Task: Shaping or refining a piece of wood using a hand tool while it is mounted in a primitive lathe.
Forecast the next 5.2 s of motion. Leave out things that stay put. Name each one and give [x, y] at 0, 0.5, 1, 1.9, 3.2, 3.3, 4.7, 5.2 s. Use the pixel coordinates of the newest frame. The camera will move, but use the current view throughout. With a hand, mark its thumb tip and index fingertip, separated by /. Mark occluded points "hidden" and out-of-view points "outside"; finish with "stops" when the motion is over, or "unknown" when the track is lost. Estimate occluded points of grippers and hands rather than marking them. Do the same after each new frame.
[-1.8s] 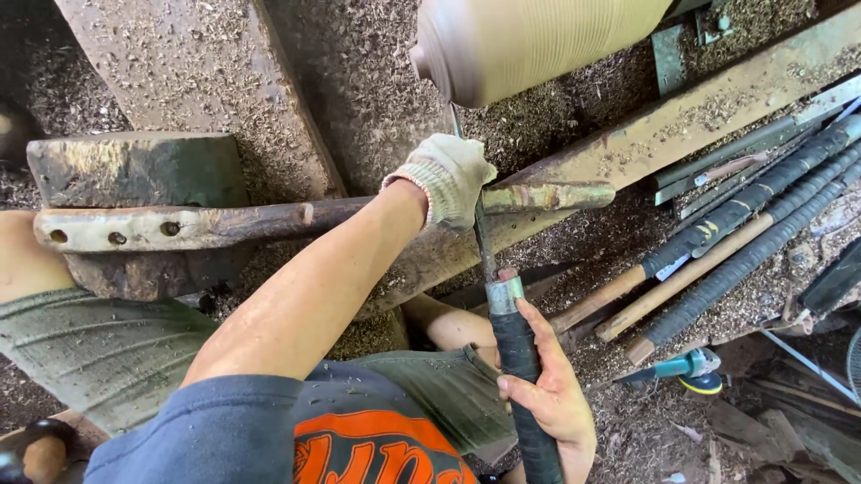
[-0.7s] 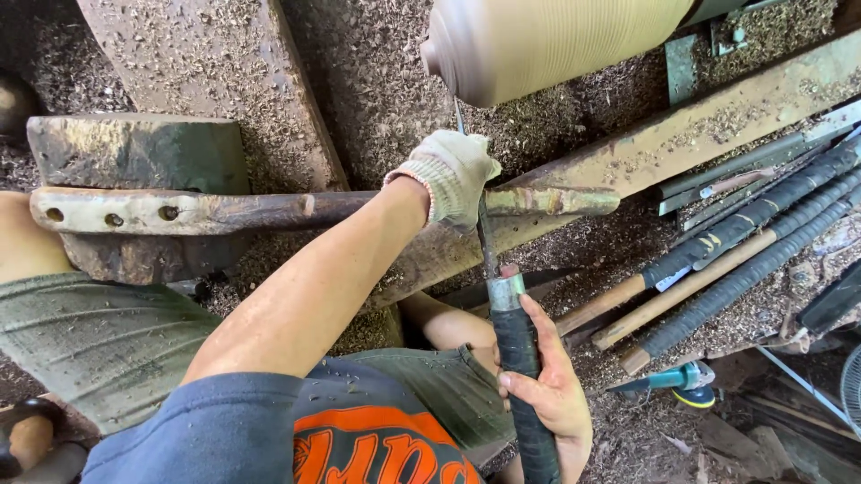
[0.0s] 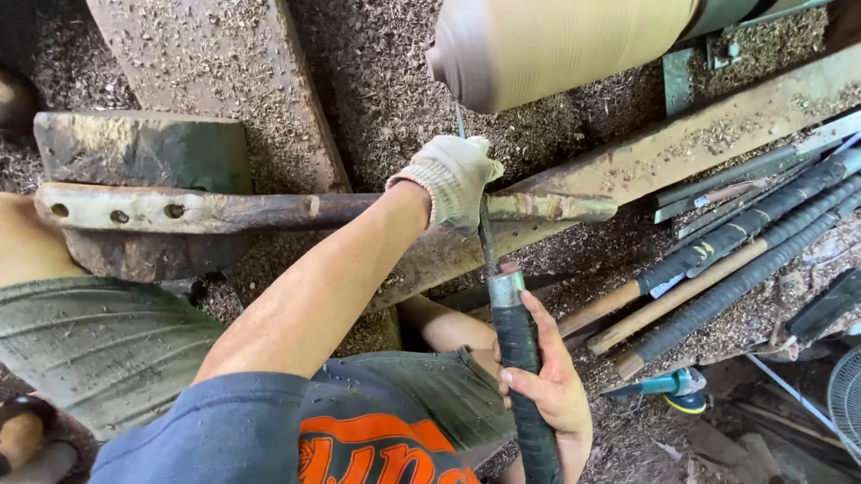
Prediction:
long turning chisel with black-wrapped handle: [506, 290] [507, 289] [509, 283] [506, 286] [487, 298] [486, 297] [495, 289] [503, 283]
left hand: [462, 222]/[470, 189] [465, 216]/[474, 183] [466, 228]/[482, 180] [461, 218]/[473, 175] [455, 197]/[462, 179] [454, 199]/[464, 178] [463, 193]/[468, 169] [459, 203]/[463, 165]
right hand: [503, 376]/[524, 294] [505, 375]/[525, 296] [507, 370]/[526, 285] [508, 376]/[526, 294] [473, 387]/[503, 315] [472, 389]/[502, 313] [483, 375]/[512, 301] [498, 373]/[516, 291]

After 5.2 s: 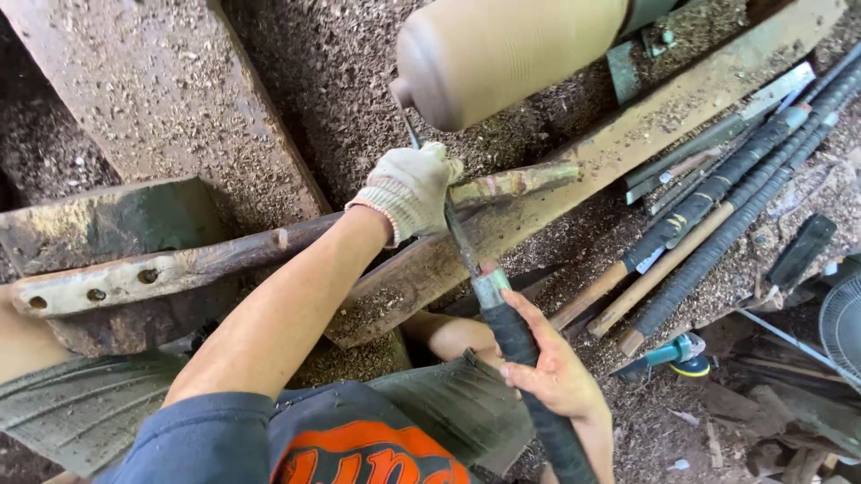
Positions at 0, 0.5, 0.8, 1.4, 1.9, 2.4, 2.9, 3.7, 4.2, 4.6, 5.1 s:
long turning chisel with black-wrapped handle: [491, 289] [502, 347] [505, 348] [517, 319] [663, 350] [604, 301] [575, 303] [570, 253] [550, 263] [540, 266] [562, 255]
notched wooden tool-rest bar with three holes: [296, 238] [296, 238] [296, 238] [315, 184] [350, 216] [348, 172] [352, 207] [328, 228] stops
left hand: [435, 219]/[432, 183] [449, 85]/outside [455, 78]/outside [290, 213]/[283, 155] [409, 271]/[401, 193] unknown
right hand: [502, 378]/[505, 295] [508, 435]/[523, 352] [498, 432]/[526, 351] [517, 402]/[543, 324] [658, 425]/[674, 358] [639, 367]/[635, 299] [585, 376]/[597, 305] [610, 332]/[583, 248] [573, 351]/[563, 271] [552, 354]/[551, 275] [597, 335]/[577, 258]

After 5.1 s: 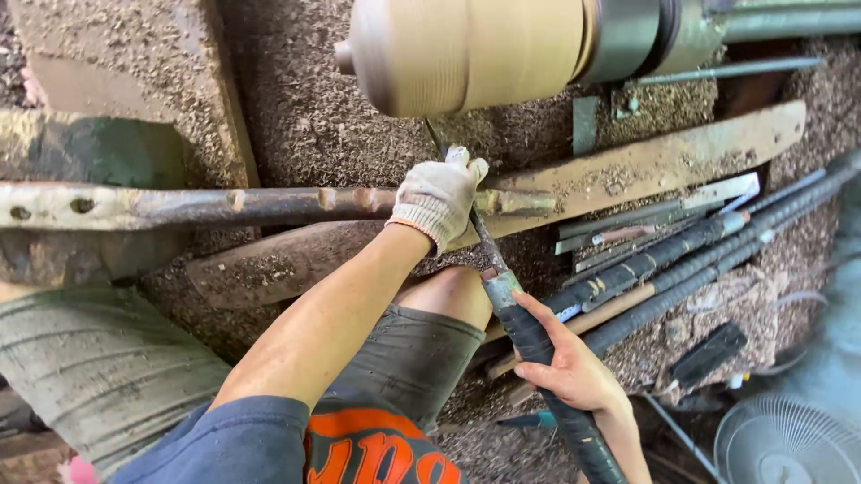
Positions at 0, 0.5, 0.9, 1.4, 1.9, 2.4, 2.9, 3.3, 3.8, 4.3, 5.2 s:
long turning chisel with black-wrapped handle: [502, 289] [492, 295] [480, 297] [501, 290] [497, 290] [482, 295] [473, 282] [471, 275] [469, 276] [486, 275] [467, 276]
left hand: [466, 185]/[475, 171] [480, 180]/[474, 171] [488, 176]/[472, 173] [470, 185]/[470, 172] [463, 190]/[471, 174] [489, 172]/[471, 168] [484, 180]/[478, 165] [463, 182]/[459, 172] [476, 177]/[459, 167] [469, 187]/[474, 176] [470, 177]/[453, 176]
right hand: [517, 374]/[515, 295] [497, 384]/[504, 305] [477, 387]/[495, 309] [515, 374]/[515, 295] [512, 379]/[511, 300] [483, 382]/[497, 305] [474, 365]/[505, 311] [460, 376]/[481, 305] [445, 378]/[471, 309] [478, 384]/[486, 313] [441, 377]/[457, 318]

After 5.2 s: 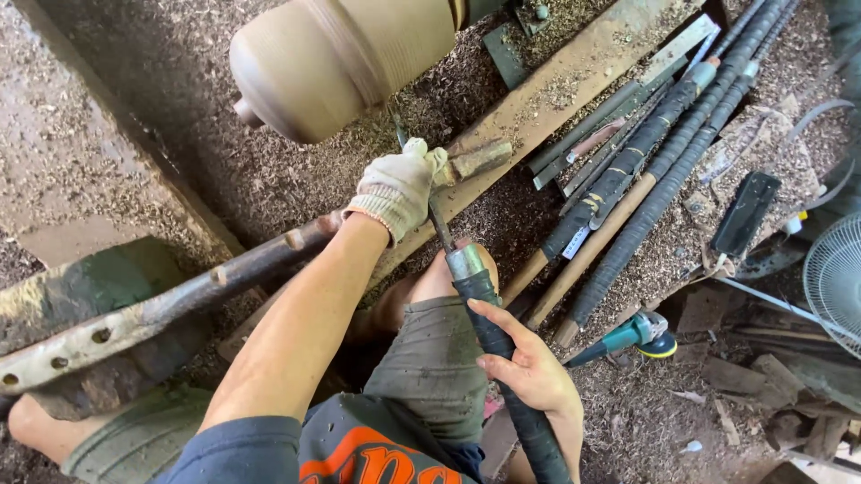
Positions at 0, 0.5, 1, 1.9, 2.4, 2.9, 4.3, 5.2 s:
right hand: [481, 366]/[473, 305] [512, 357]/[494, 299] [483, 369]/[475, 311] [510, 363]/[493, 308] [513, 364]/[496, 308] [481, 380]/[477, 322] [526, 357]/[506, 301] [483, 377]/[477, 322]

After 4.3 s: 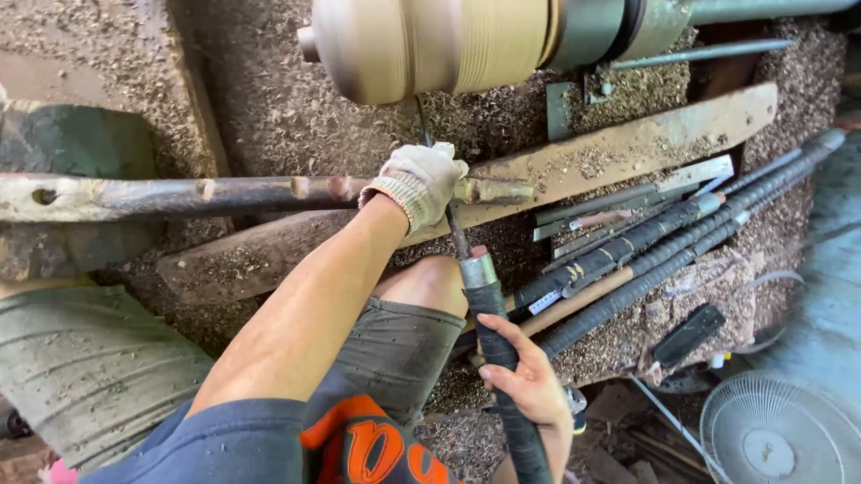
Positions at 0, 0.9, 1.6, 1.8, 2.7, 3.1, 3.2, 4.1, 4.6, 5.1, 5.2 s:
long turning chisel with black-wrapped handle: [478, 272] [455, 275] [484, 270] [507, 284] [496, 271] [482, 277] [478, 276] [482, 272] [474, 274] [501, 265] [505, 263]
left hand: [454, 175]/[446, 171] [472, 166]/[448, 163] [473, 172]/[451, 167] [470, 177]/[483, 161] [453, 195]/[468, 171] [449, 193]/[465, 173] [450, 187]/[463, 172] [442, 193]/[455, 176] [449, 180]/[453, 163] [452, 190]/[455, 176] [455, 192]/[454, 179]
right hand: [481, 377]/[482, 320] [433, 379]/[448, 327] [489, 378]/[496, 316] [543, 372]/[544, 321] [524, 378]/[511, 306] [495, 386]/[491, 321] [489, 385]/[488, 322] [500, 379]/[491, 315] [483, 379]/[483, 317] [532, 368]/[517, 305] [542, 365]/[523, 302]

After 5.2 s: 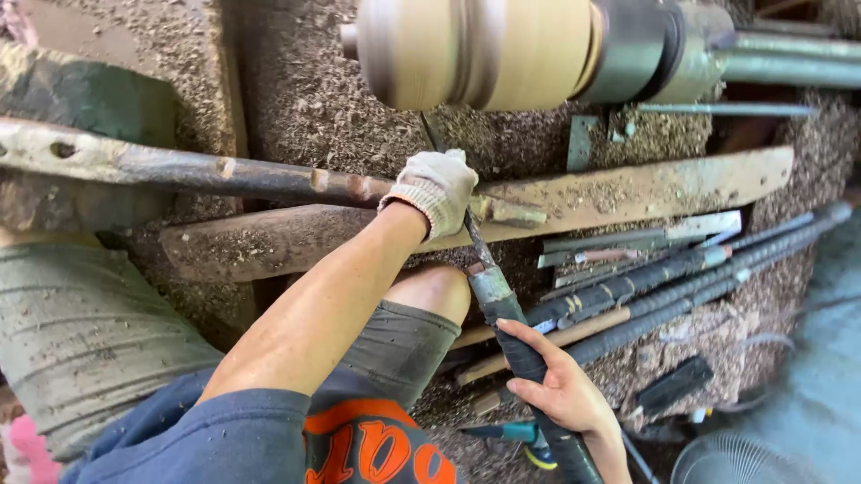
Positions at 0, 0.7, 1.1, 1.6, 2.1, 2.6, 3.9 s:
long turning chisel with black-wrapped handle: [490, 285] [497, 289] [488, 294] [473, 294] [486, 291] [517, 280] [480, 286]
left hand: [451, 206]/[451, 193] [453, 213]/[454, 193] [456, 205]/[458, 181] [447, 211]/[453, 179] [452, 209]/[457, 185] [470, 209]/[466, 192] [458, 203]/[463, 177]
right hand: [512, 392]/[502, 326] [522, 398]/[514, 331] [498, 407]/[499, 339] [472, 405]/[479, 342] [497, 399]/[496, 334] [552, 383]/[537, 320] [480, 393]/[485, 335]

